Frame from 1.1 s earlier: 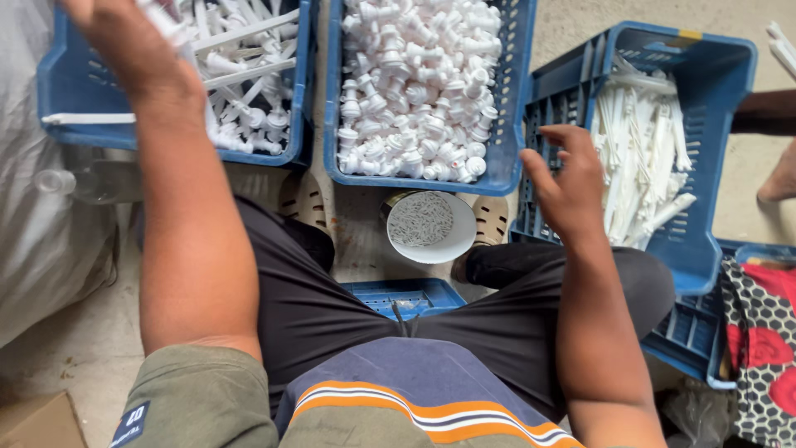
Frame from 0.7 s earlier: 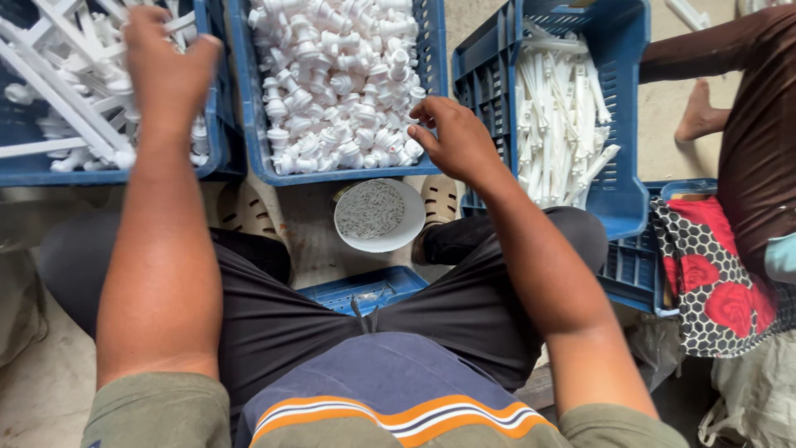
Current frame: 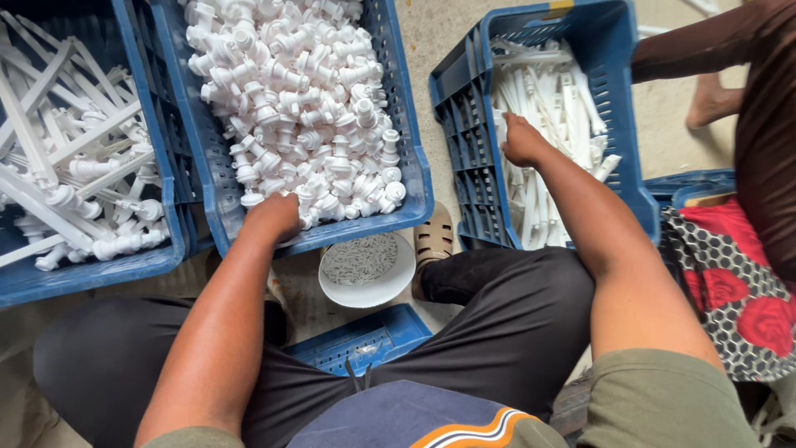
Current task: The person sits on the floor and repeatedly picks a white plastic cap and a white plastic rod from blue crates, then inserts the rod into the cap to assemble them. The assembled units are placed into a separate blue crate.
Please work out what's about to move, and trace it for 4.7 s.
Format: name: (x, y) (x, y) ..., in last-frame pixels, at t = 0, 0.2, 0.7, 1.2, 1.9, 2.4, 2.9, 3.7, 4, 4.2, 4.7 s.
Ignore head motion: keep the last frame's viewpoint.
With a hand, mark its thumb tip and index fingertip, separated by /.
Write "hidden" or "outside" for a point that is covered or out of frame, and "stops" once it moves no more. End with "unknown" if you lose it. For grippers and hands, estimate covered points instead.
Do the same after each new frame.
white plastic cap: hidden hidden hidden hidden (315, 167) (352, 177) (355, 193) (361, 200) (371, 200) stops
white plastic rod: hidden hidden (527, 150) (534, 99) (456, 247) (424, 193) (463, 256) (452, 253) (450, 258) (449, 256) (442, 250)
left hand: (301, 224)/(292, 203) (301, 236)/(296, 209) (278, 226)/(277, 226) (273, 210)/(267, 209) (313, 157)/(327, 149) (371, 209)/(349, 176) (377, 219)/(366, 172) (382, 218)/(388, 186) (391, 215)/(387, 186) stops
right hand: (502, 142)/(503, 106) (492, 145)/(498, 108) (527, 138)/(545, 120) (607, 119)/(609, 114) (422, 183)/(426, 145) (401, 192)/(397, 162) (425, 217)/(426, 189) (411, 221)/(405, 207) (402, 216)/(400, 205) (402, 213)/(400, 207) (403, 208)/(394, 197)

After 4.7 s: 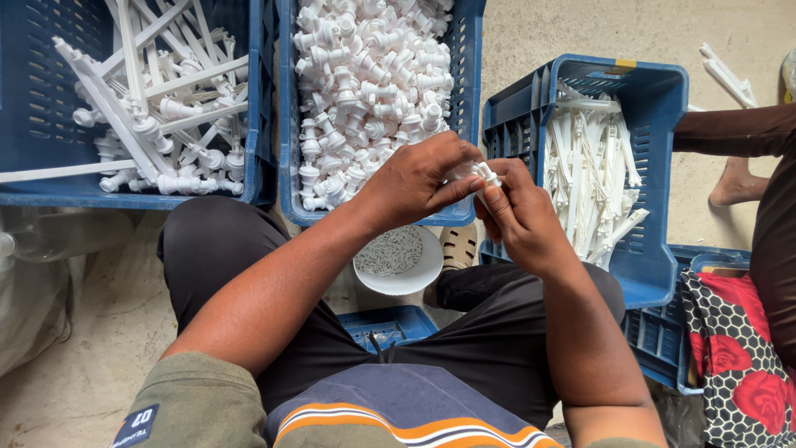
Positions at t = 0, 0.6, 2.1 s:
white plastic rod: (511, 231) (512, 245) (508, 249)

